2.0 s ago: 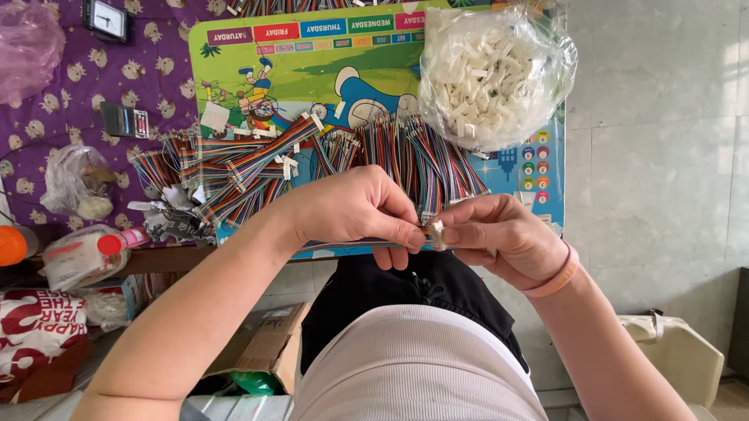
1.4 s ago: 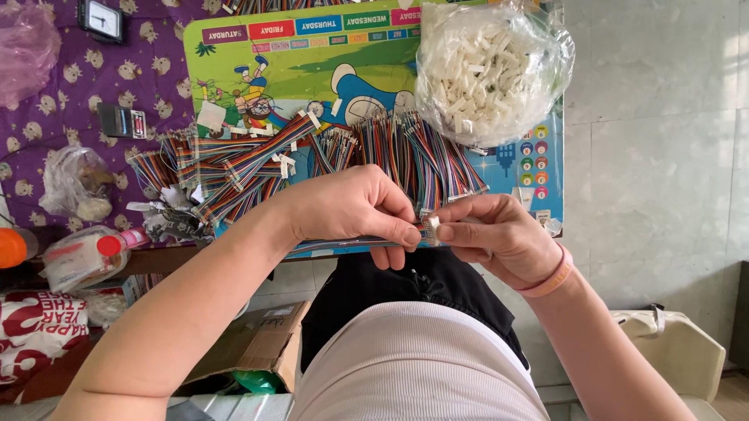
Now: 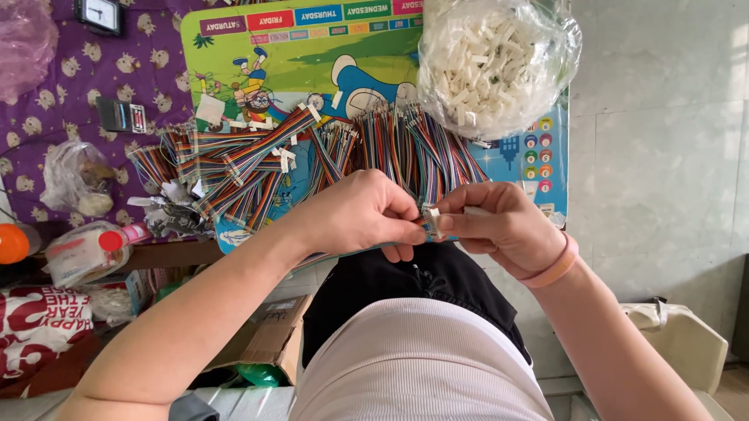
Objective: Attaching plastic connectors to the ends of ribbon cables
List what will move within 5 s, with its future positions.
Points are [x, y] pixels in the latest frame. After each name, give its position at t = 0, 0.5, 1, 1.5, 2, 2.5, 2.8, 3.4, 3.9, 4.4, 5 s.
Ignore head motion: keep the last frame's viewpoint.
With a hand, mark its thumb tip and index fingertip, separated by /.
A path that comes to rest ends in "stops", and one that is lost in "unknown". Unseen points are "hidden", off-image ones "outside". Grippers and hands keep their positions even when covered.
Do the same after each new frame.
rainbow ribbon cable: [357, 248] [354, 250] [364, 242] [362, 245] [367, 243] [368, 243] [373, 241] [385, 234] [363, 214] [353, 205] [357, 210]
white plastic connector: [433, 221] [437, 237] [431, 229] [428, 226] [432, 224] [437, 229] [440, 230] [439, 221] [433, 214] [432, 200] [429, 199]
handful of white plastic connectors: hidden [478, 221] [477, 224] [474, 225] [476, 223] [480, 221] [479, 223] [478, 215] [472, 216] [471, 207] [465, 206]
left hand: [422, 237]/[421, 247] [424, 249]/[425, 256] [418, 241]/[421, 249] [416, 240]/[421, 252] [413, 232]/[420, 246] [411, 216]/[414, 231] [412, 215]/[415, 229] [422, 207]/[419, 229] [416, 210]/[400, 232] [416, 206]/[399, 222] [416, 211]/[401, 221]
right hand: [438, 225]/[435, 221] [441, 243]/[436, 232] [432, 234]/[432, 227] [428, 230]/[429, 220] [432, 226]/[431, 219] [436, 232]/[435, 223] [436, 235]/[435, 226] [438, 228]/[437, 218] [433, 223]/[436, 215] [431, 211]/[433, 206] [429, 206]/[431, 201]

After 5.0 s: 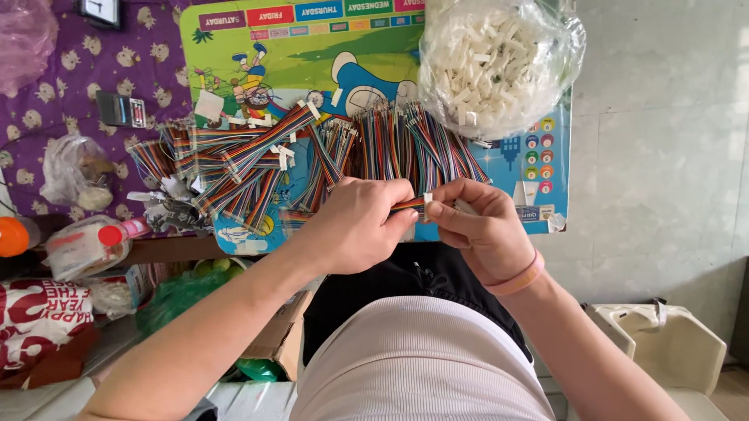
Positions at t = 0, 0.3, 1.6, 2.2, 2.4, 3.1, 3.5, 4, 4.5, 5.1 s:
rainbow ribbon cable: [355, 213] [352, 185] [248, 127] stops
rainbow ribbon cable: hidden hidden [427, 136] [399, 233] [394, 245] [374, 221] [376, 237] [364, 241] stops
white plastic connector: [428, 202] [389, 166] [296, 105] stops
handful of white plastic connectors: [466, 208] hidden hidden hidden hidden [446, 204] [436, 214] hidden hidden [449, 225]
left hand: [416, 212]/[400, 222] [380, 181]/[379, 192] [448, 191]/[453, 203] [450, 193]/[440, 208] [443, 206]/[439, 220] [408, 178]/[416, 184] [421, 192]/[429, 200] [422, 205]/[420, 212] [414, 209]/[417, 215] [418, 211]/[419, 217]
right hand: [429, 207]/[431, 202] [456, 178]/[452, 179] [431, 214]/[431, 233] [441, 159]/[434, 169] [443, 165]/[438, 184] [457, 184]/[432, 167] [436, 196]/[426, 184] [433, 200]/[431, 188] [442, 184]/[428, 186] [446, 209]/[436, 198]

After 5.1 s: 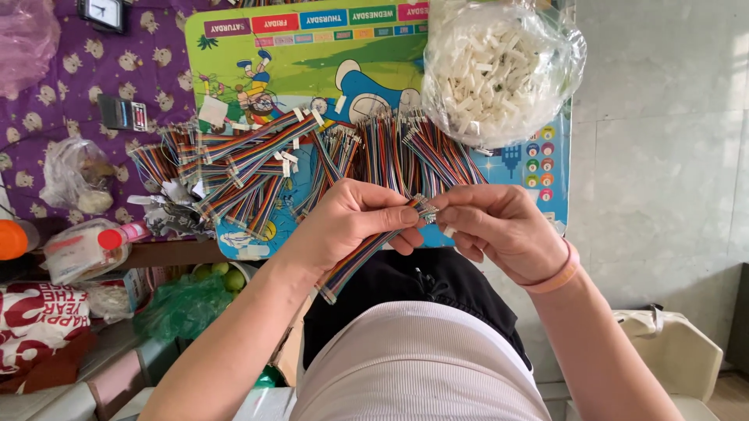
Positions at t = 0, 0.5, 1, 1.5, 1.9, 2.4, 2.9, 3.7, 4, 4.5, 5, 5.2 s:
rainbow ribbon cable: [366, 249] [367, 252] [359, 260] [358, 250] [355, 244] [355, 248] [355, 255] [352, 251] [354, 252] [356, 261] [371, 249] [372, 248]
white plastic connector: [434, 209] [433, 214] [433, 226] [439, 228] [436, 223] [438, 228] [435, 238] [438, 237] [438, 238] [436, 242] [434, 232] [433, 233]
handful of white plastic connectors: [451, 232] hidden hidden hidden hidden hidden [466, 228] [465, 228] [466, 231] [463, 234] [458, 229] [458, 231]
left hand: [420, 219]/[421, 224] [425, 229]/[426, 234] [423, 248]/[419, 254] [425, 245]/[421, 250] [424, 242]/[420, 246] [419, 241]/[419, 251] [414, 256]/[415, 260] [416, 251]/[417, 258] [416, 250]/[419, 260] [419, 256]/[420, 260] [407, 242]/[407, 262] [410, 243]/[406, 263]
right hand: [447, 216]/[437, 205] [439, 217]/[429, 201] [442, 231]/[433, 220] [450, 230]/[440, 219] [445, 230]/[436, 220] [442, 232]/[436, 222] [439, 240]/[435, 230] [437, 243]/[431, 231] [440, 244]/[435, 231] [433, 249]/[431, 239] [429, 237]/[426, 229] [429, 237]/[425, 231]

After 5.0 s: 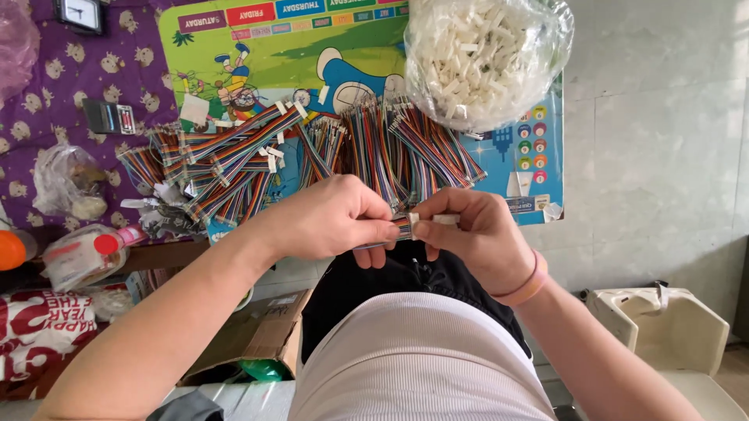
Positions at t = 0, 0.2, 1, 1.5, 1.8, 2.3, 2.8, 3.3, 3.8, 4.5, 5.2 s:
rainbow ribbon cable: [351, 243] [354, 242] [352, 193] [353, 195] [356, 206] [356, 215] [353, 211] [251, 144] stops
rainbow ribbon cable: hidden hidden hidden hidden hidden hidden hidden hidden [438, 145] [422, 138] [392, 231]
white plastic connector: [414, 223] [415, 224] [430, 195] [432, 195] [428, 198] [421, 205] [416, 200] [254, 92] stops
handful of white plastic connectors: [446, 219] [447, 220] [460, 228] [460, 228] [456, 232] [449, 239] hidden hidden hidden hidden hidden
left hand: [392, 234]/[394, 255] [396, 235]/[393, 256] [408, 202]/[400, 200] [415, 210]/[405, 209] [407, 211]/[388, 224] [409, 214]/[405, 232] [402, 214]/[391, 229] [326, 133]/[323, 116] [464, 197]/[473, 196] [451, 191]/[457, 195] [440, 179]/[430, 204]
right hand: [417, 228]/[413, 220] [417, 228]/[412, 222] [430, 199]/[428, 199] [434, 198]/[431, 197] [424, 201]/[426, 196] [420, 208]/[421, 205] [414, 206]/[418, 202] [469, 170]/[480, 163] [465, 200]/[458, 206] [435, 213]/[441, 231] [436, 148]/[429, 164]

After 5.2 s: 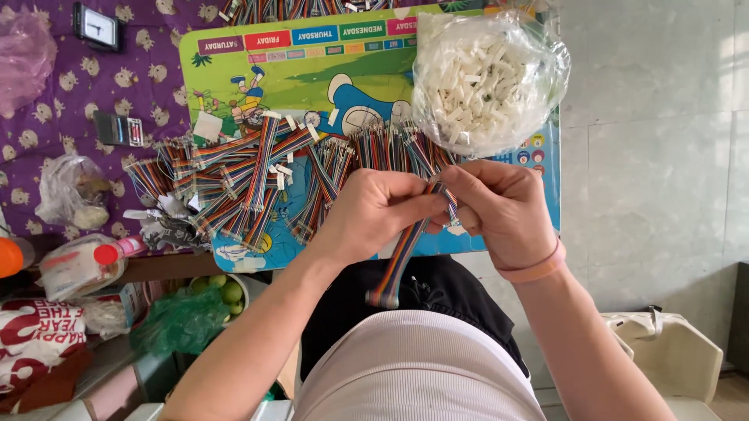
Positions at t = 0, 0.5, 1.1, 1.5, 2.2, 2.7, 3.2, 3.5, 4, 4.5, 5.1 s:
rainbow ribbon cable: [404, 248] [403, 255] [385, 247] [369, 224] [386, 255] [387, 252] [385, 254] [384, 257] [360, 264] [364, 257] [366, 255]
white plastic connector: hidden hidden hidden hidden hidden [441, 218] [446, 223] [438, 228] [443, 241] [447, 235] [449, 240]
handful of white plastic connectors: hidden hidden hidden [460, 216] [469, 247] [466, 252] [466, 250] [471, 254] [480, 261] stops
left hand: [453, 200]/[442, 223] [445, 211]/[442, 224] [429, 205]/[428, 212] [411, 187]/[417, 197] [432, 235]/[436, 241] [440, 237]/[443, 241] [441, 247]/[442, 250] [442, 256]/[443, 258] [431, 266]/[422, 271] [433, 258]/[426, 265] [436, 253]/[433, 264]
right hand: [447, 170]/[440, 185] [442, 171]/[439, 199] [437, 182]/[430, 190] [459, 198]/[437, 177] [443, 223]/[430, 208] [449, 234]/[435, 204] [447, 221]/[434, 210] [445, 240]/[432, 214] [456, 246]/[444, 229] stops

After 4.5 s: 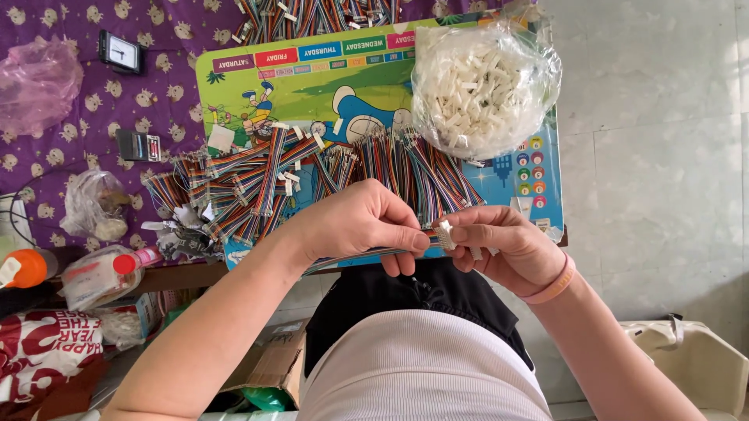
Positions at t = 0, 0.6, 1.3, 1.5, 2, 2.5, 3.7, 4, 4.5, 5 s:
rainbow ribbon cable: [365, 254] [367, 252] [368, 253] [367, 254] [366, 254] [365, 255] [367, 253] [371, 250] [380, 256] [386, 237]
white plastic connector: [446, 233] [448, 237] [448, 238] [448, 238] [443, 234] [438, 238] [441, 245] [437, 233] [439, 230] [442, 218]
handful of white plastic connectors: [481, 251] [481, 256] [479, 257] [478, 257] [480, 256] hidden hidden hidden [482, 236] [473, 248]
left hand: [429, 249]/[423, 257] [432, 245]/[430, 257] [432, 247]/[431, 259] [429, 246]/[429, 258] [424, 245]/[425, 257] [418, 247]/[421, 259] [423, 254]/[424, 264] [425, 240]/[424, 261] [419, 237]/[417, 261] [426, 238]/[429, 231]
right hand: [460, 239]/[448, 223] [459, 243]/[446, 228] [460, 244]/[447, 230] [458, 243]/[445, 230] [452, 239]/[444, 231] [446, 244]/[438, 233] [444, 255]/[443, 241] [440, 237]/[436, 229] [440, 235]/[437, 228] [447, 225]/[440, 224]

